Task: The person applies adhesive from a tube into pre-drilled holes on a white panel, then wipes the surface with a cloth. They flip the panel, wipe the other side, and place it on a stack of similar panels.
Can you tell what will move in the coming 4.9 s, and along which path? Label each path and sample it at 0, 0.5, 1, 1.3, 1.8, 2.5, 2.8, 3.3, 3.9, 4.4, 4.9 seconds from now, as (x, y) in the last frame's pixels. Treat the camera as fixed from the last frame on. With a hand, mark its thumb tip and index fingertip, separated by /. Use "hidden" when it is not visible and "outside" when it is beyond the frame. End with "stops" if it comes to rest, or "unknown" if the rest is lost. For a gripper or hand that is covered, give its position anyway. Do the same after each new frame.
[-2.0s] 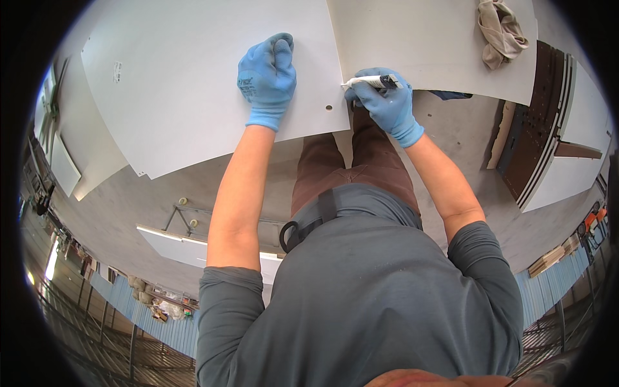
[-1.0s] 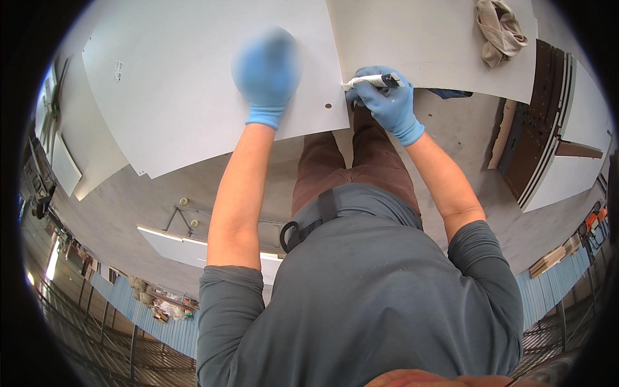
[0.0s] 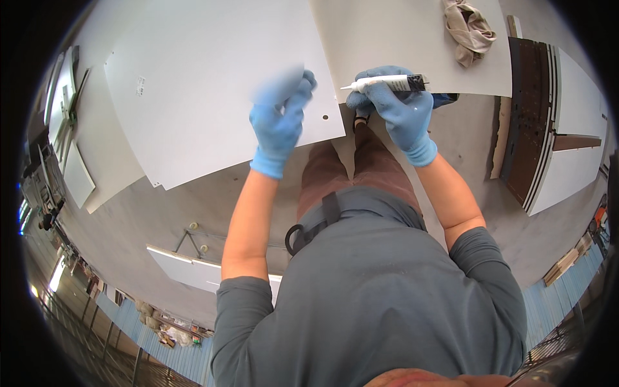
white adhesive tube with black end: (389, 83) (445, 69) (440, 83) (427, 77) (413, 78) (415, 166) (416, 165) (412, 144) (384, 104) (369, 101) (355, 109)
left hand: (304, 84)/(305, 75) (294, 80)/(288, 67) (222, 101)/(219, 93) (234, 107)/(229, 110) (251, 100)/(247, 102) (341, 181)/(340, 163) (345, 176)/(343, 160) (349, 164)/(348, 151) (343, 142)/(341, 139) (342, 136)/(341, 139) (335, 134)/(352, 151)
right hand: (367, 83)/(362, 81) (437, 61)/(423, 55) (432, 75)/(422, 75) (418, 72)/(411, 75) (405, 70)/(391, 74) (373, 180)/(371, 159) (377, 181)/(375, 163) (374, 161)/(369, 140) (362, 116)/(355, 129) (350, 112)/(345, 119) (370, 111)/(355, 98)

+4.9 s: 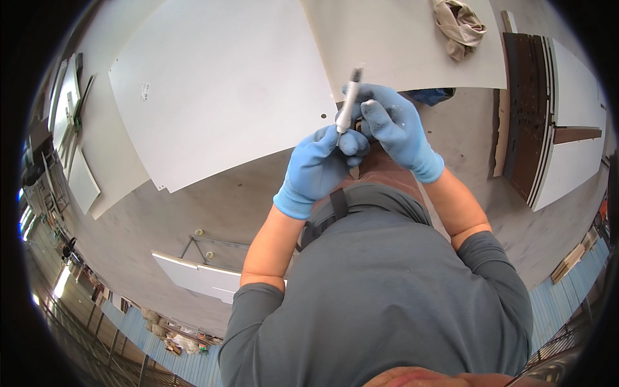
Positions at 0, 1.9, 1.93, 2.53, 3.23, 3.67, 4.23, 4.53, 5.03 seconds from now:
white adhesive tube with black end: (348, 103) (342, 84) (342, 84) (339, 81) (340, 79) (336, 82) (342, 90) (346, 84) (341, 85)
small white tube cap: hidden (349, 63) (348, 63) (344, 60) (343, 59) (337, 69) (350, 80) (355, 68) (347, 69)
left hand: (330, 128)/(347, 143) (266, 80)/(260, 78) stops
right hand: (361, 103)/(349, 93) (337, 88)/(341, 91) (337, 87)/(341, 90) (335, 85)/(341, 88) (335, 83)/(341, 85) (333, 89)/(336, 83) (338, 96)/(338, 92) (342, 89)/(344, 90) (338, 91)/(341, 87)

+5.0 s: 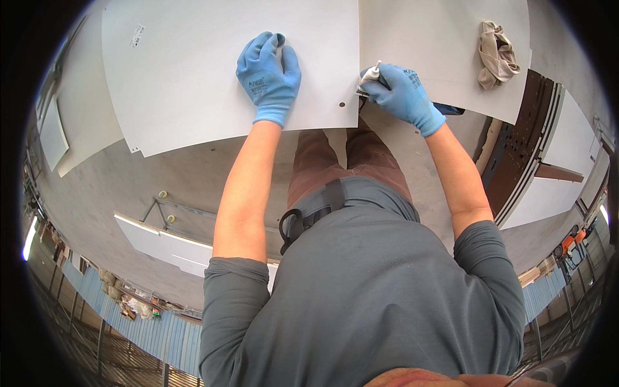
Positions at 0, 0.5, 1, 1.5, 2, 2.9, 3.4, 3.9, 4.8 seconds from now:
white adhesive tube with black end: (369, 77) (400, 42) (434, 69) (442, 74) (421, 72) (382, 83) (377, 82) (387, 77) (388, 17)
small white tube cap: (379, 63) (425, 38) (463, 72) (470, 76) (449, 75) (402, 81) (397, 79) (410, 79) hidden
left hand: (287, 46)/(281, 42) (286, 46)/(280, 42) (328, 149)/(337, 116) (328, 141)/(323, 106) (319, 94)/(296, 69) (317, 86)/(291, 66) (319, 86)/(291, 66) (319, 87)/(292, 65) (296, 95)/(269, 64)
right hand: (364, 83)/(368, 80) (389, 44)/(386, 43) (429, 65)/(423, 61) (438, 71)/(430, 67) (417, 75)/(408, 66) (375, 86)/(368, 86) (371, 86)/(365, 84) (381, 77)/(374, 71) (378, 19)/(374, 6)

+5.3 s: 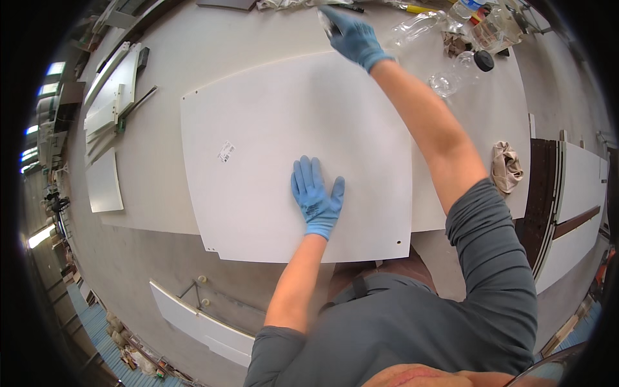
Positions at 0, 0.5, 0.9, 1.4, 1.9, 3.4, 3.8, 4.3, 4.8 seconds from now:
left hand: (340, 179)/(314, 160) (333, 177)/(316, 159) (292, 178)/(289, 162) (312, 240)/(304, 228) (306, 254)/(299, 241) (347, 283)/(347, 271) (352, 284)/(351, 273) (345, 281)/(345, 271) (319, 276)/(319, 269)
right hand: (333, 34)/(328, 16) (365, 114)/(362, 88) (354, 266)/(345, 261) (401, 222)/(401, 220) (399, 220)/(395, 212) (396, 245)/(396, 245) (390, 242)/(392, 247) (385, 253)/(380, 245) (350, 270)/(348, 260)

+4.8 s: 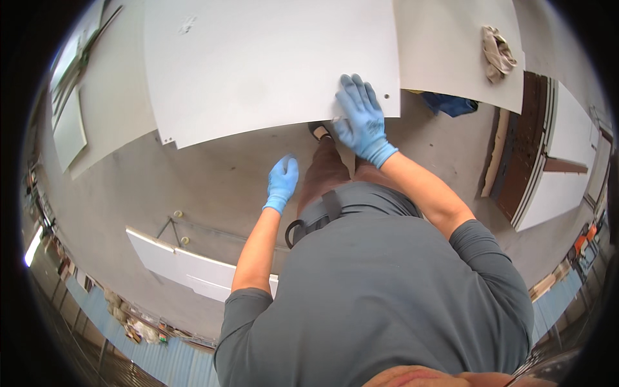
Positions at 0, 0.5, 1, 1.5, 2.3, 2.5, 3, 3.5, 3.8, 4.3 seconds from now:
crumpled beige cloth: (497, 53) (497, 53) (497, 53) (492, 39) (371, 1) outside outside outside outside (171, 134)
left hand: (293, 160)/(292, 156) (273, 166)/(274, 162) (265, 190)/(267, 194) (262, 161)/(264, 162) (250, 142)/(251, 145) (209, 91)/(206, 86) (214, 99)/(206, 90) (217, 96)/(210, 88) (219, 93)/(212, 85) (131, 149)/(128, 141)
right hand: (329, 128)/(326, 112) (316, 22)/(327, 0) (241, 212)/(241, 208) (474, 37)/(494, 32) (352, 17)/outside outside outside outside outside (168, 160)/(160, 153)

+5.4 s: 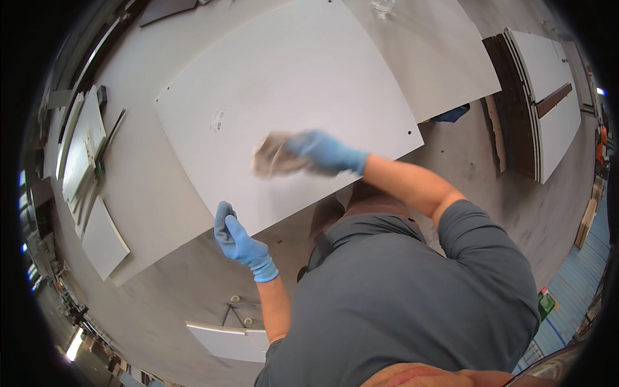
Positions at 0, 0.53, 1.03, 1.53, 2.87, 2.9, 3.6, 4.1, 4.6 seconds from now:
large white panel with drilled holes: (285, 108) (285, 114) (283, 115) (296, 126) (239, 93) (236, 89) (219, 79) (228, 93) (224, 75)
crumpled beige cloth: (282, 155) (446, 49) (453, 65) stops
left hand: (228, 218)/(222, 209) (239, 213)/(225, 222) (217, 222)/(227, 221) (221, 220)/(236, 220) (155, 233)/(161, 209) (152, 233)/(158, 208) (142, 221)/(141, 192) (130, 238)/(127, 203) (139, 231)/(117, 248)
right hand: (295, 149)/(290, 156) (424, 53)/(434, 40) (372, 70)/(380, 56) (380, 66)/(389, 58) outside outside (466, 18)/(445, 16) (438, 31)/(451, 27) outside

